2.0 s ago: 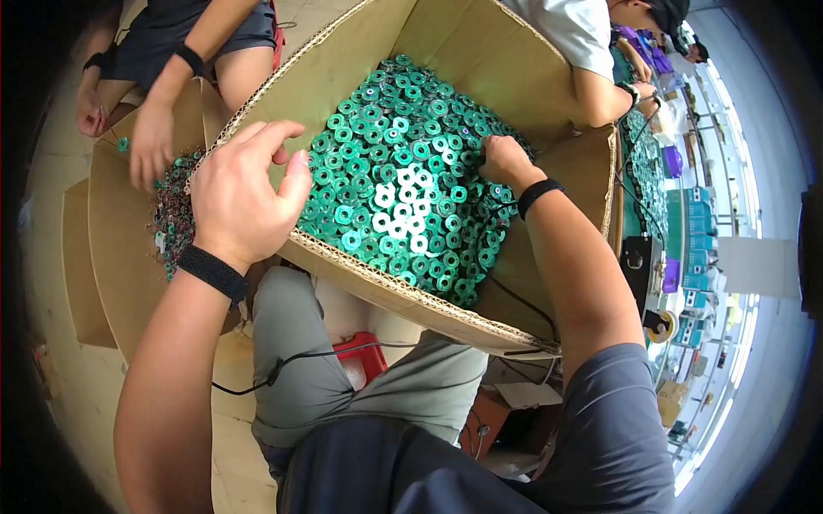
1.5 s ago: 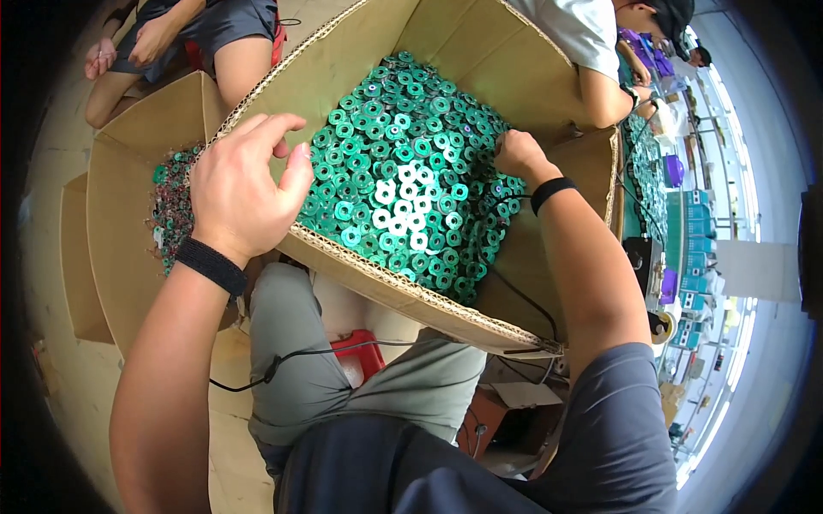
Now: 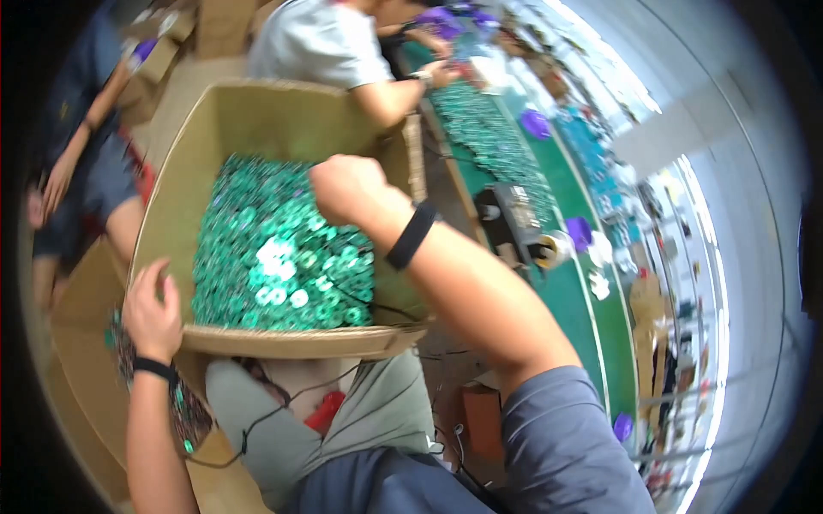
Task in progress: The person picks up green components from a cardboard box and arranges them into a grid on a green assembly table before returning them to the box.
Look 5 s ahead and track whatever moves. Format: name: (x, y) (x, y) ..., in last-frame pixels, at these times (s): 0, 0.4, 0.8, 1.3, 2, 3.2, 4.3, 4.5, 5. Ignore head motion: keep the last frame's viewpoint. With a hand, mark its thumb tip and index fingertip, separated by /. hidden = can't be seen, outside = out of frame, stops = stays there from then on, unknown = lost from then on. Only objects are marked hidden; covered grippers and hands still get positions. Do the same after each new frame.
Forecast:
left hand: (164, 279)/(162, 263) (154, 261)/(152, 250) (277, 243)/(278, 217) (309, 248)/(312, 231) (316, 239)/(312, 239) (353, 248)/(358, 244) (262, 291)/(263, 256) (332, 332)/(338, 303) (329, 300)/(326, 269)
right hand: (333, 201)/(332, 200) (610, 405)/(625, 386) (573, 393)/(584, 377) (560, 383)/(573, 370) (562, 383)/(570, 370) unknown

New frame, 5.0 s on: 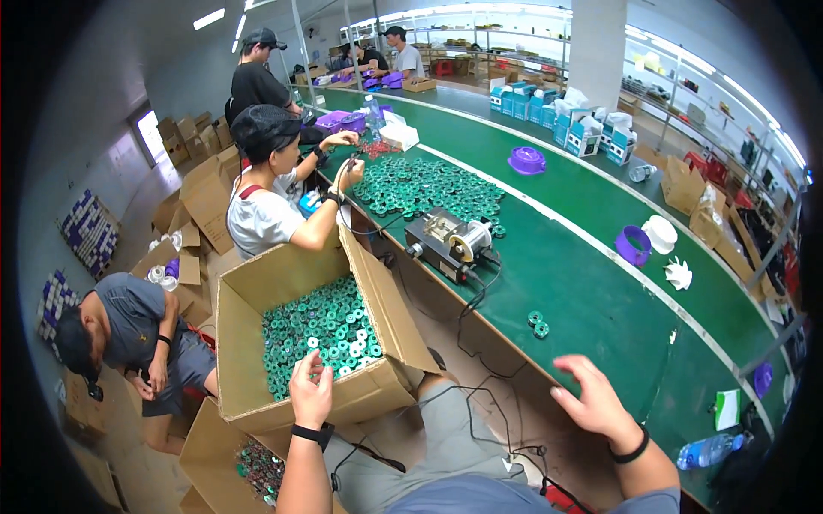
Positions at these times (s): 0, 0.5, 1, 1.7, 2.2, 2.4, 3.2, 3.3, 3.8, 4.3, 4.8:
small stack of green ring circuit boards: hidden hidden hidden hidden hidden hidden hidden hidden (510, 240) (429, 316) (284, 313)
left hand: (327, 370)/(317, 353) (314, 366)/(302, 353) (325, 373)/(307, 359) (331, 376)/(310, 359) (325, 375)/(312, 359) (326, 376)/(312, 359) (324, 376)/(310, 359) (322, 376)/(309, 359) (328, 376)/(313, 356) (257, 386)/(244, 365) (251, 404)/(223, 380)
right hand: (555, 396)/(556, 368) (512, 256)/(510, 237) (498, 251)/(497, 233) stops

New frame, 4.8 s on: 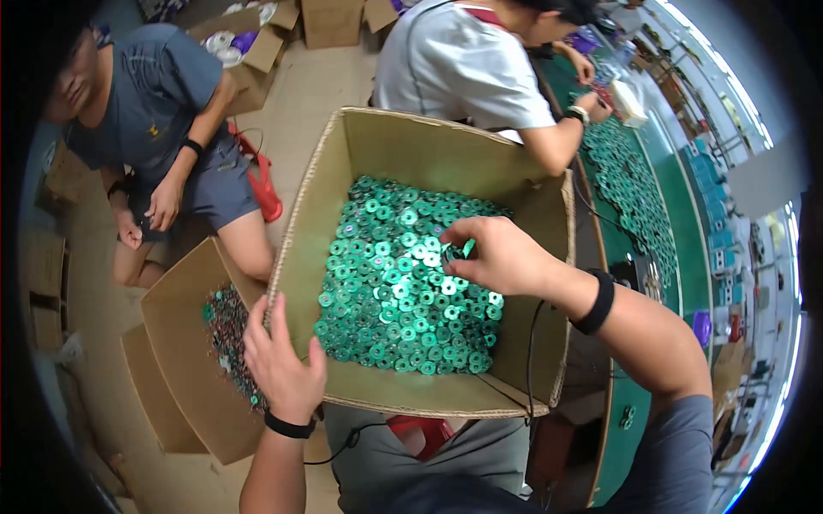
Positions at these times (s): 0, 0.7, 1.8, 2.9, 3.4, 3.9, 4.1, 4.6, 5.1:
small stack of green ring circuit boards: (453, 256) (356, 331) hidden hidden hidden hidden hidden hidden hidden
cluster of three green ring circuit boards: (628, 416) (628, 416) (628, 416) (610, 409) (433, 298) (440, 261) (444, 250) (490, 213) hidden
left hand: (310, 345)/(277, 296) (306, 356)/(285, 310) (275, 348)/(260, 301) (341, 370)/(324, 321) (368, 368)/(340, 322) (375, 370)/(348, 323) (375, 374)/(348, 326) (368, 379)/(344, 331) (351, 380)/(332, 331)
right hand: (451, 274)/(446, 248) (360, 342)/(358, 331) (703, 389)/(705, 369) (608, 416)/(610, 391) (437, 312)/(429, 290) (438, 269)/(441, 252) (443, 256)/(448, 239) (484, 219)/(492, 205) (520, 284)/(527, 240)

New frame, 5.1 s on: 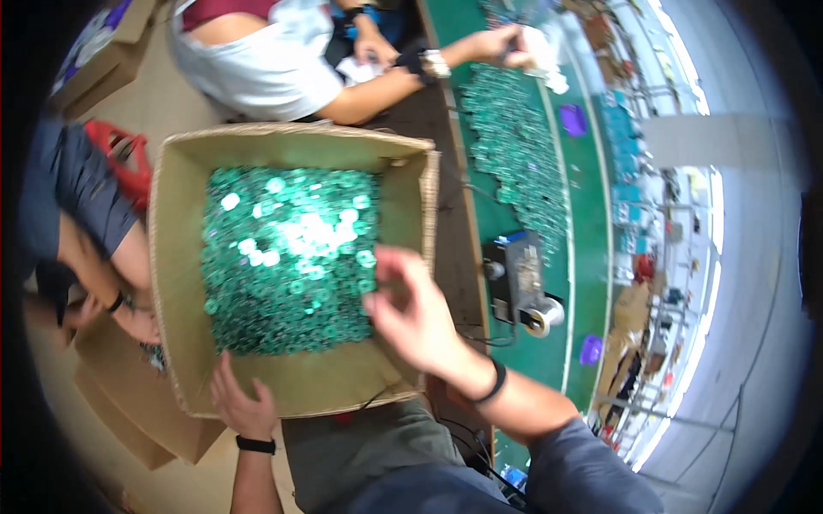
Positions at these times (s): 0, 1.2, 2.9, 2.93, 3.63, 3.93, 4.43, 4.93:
small bunch of green ring circuit boards: hidden (539, 278) (320, 188) (323, 187) hidden hidden hidden hidden
left hand: (256, 383)/(227, 348) (205, 376)/(188, 341) (270, 379)/(240, 348) (270, 380)/(240, 348) (247, 378)/(223, 345) (224, 376)/(206, 343) (201, 371)/(186, 339) (200, 372)/(185, 340)
right hand: (378, 301)/(384, 256) (534, 288)/(541, 265) (321, 186)/(331, 170) (322, 185)/(332, 169) (528, 454)/(512, 423) (585, 312)/(594, 292) (542, 265)/(550, 243) (545, 271)/(554, 247)

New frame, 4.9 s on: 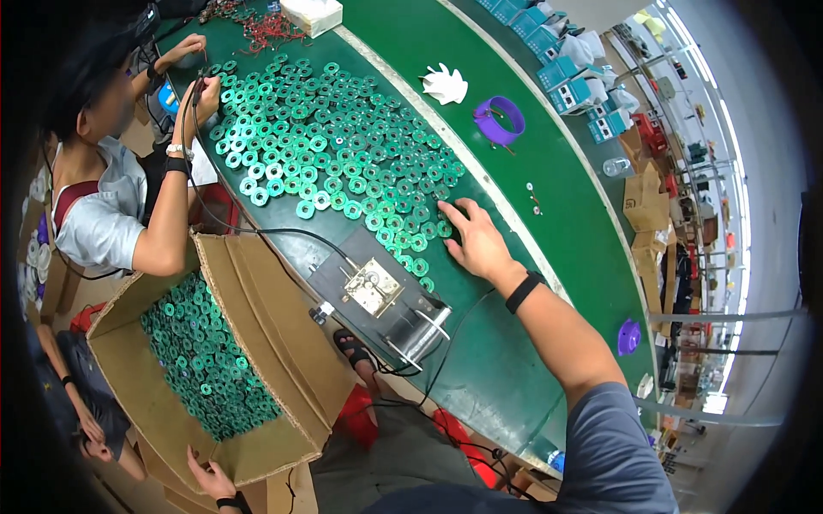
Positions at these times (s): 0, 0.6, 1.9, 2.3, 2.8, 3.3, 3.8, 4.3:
small bunch of green ring circuit boards: (445, 224) (471, 236) (242, 297) hidden hidden hidden hidden hidden
left hand: (208, 464)/(187, 446) (212, 466)/(190, 449) (239, 455)/(210, 437) (233, 457)/(206, 440) (213, 459)/(192, 442) (207, 463)/(186, 447) stops
right hand: (451, 243)/(443, 208) (471, 252)/(465, 229) (242, 309)/(238, 287) (233, 455)/(195, 412) (501, 301)/(501, 268) (438, 204)/(444, 163) (443, 212)/(454, 170) (450, 208)/(450, 176)

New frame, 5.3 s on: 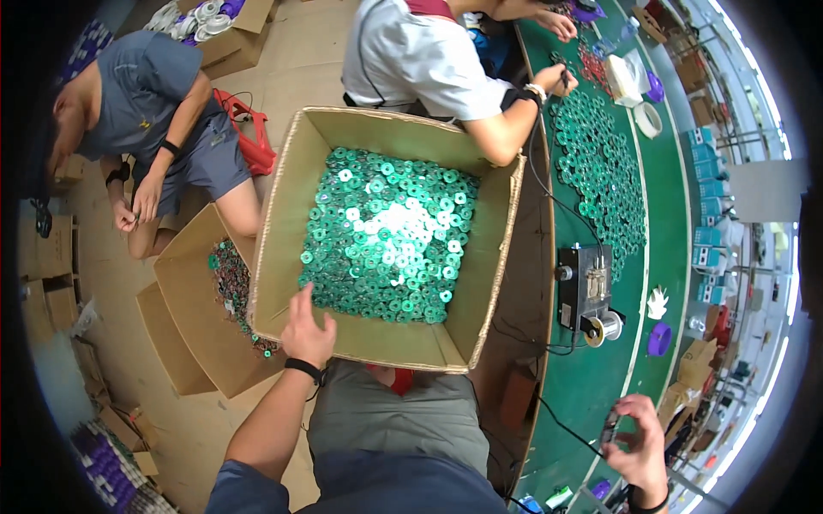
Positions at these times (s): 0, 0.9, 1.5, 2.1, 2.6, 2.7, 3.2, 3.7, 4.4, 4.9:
small bunch of green ring circuit boards: hidden hidden hidden hidden hidden hidden (632, 255) (634, 265) (625, 252) (644, 287)
left hand: (325, 318)/(307, 285) (348, 323)/(342, 310) (343, 325)/(339, 313) (302, 315)/(303, 307) (281, 309)/(280, 303) (276, 310)/(275, 302) (273, 313)/(272, 305) (272, 314)/(271, 301) (269, 314)/(269, 302) (289, 316)/(287, 302)
right hand: (608, 449)/(617, 414) (336, 262)/(319, 252) (339, 274)/(317, 239) (625, 389)/(631, 367) (629, 252)/(636, 228) (626, 247)/(631, 221) (628, 263)/(639, 242) (632, 271)/(638, 258) (617, 260)/(626, 242) (638, 295)/(644, 277)

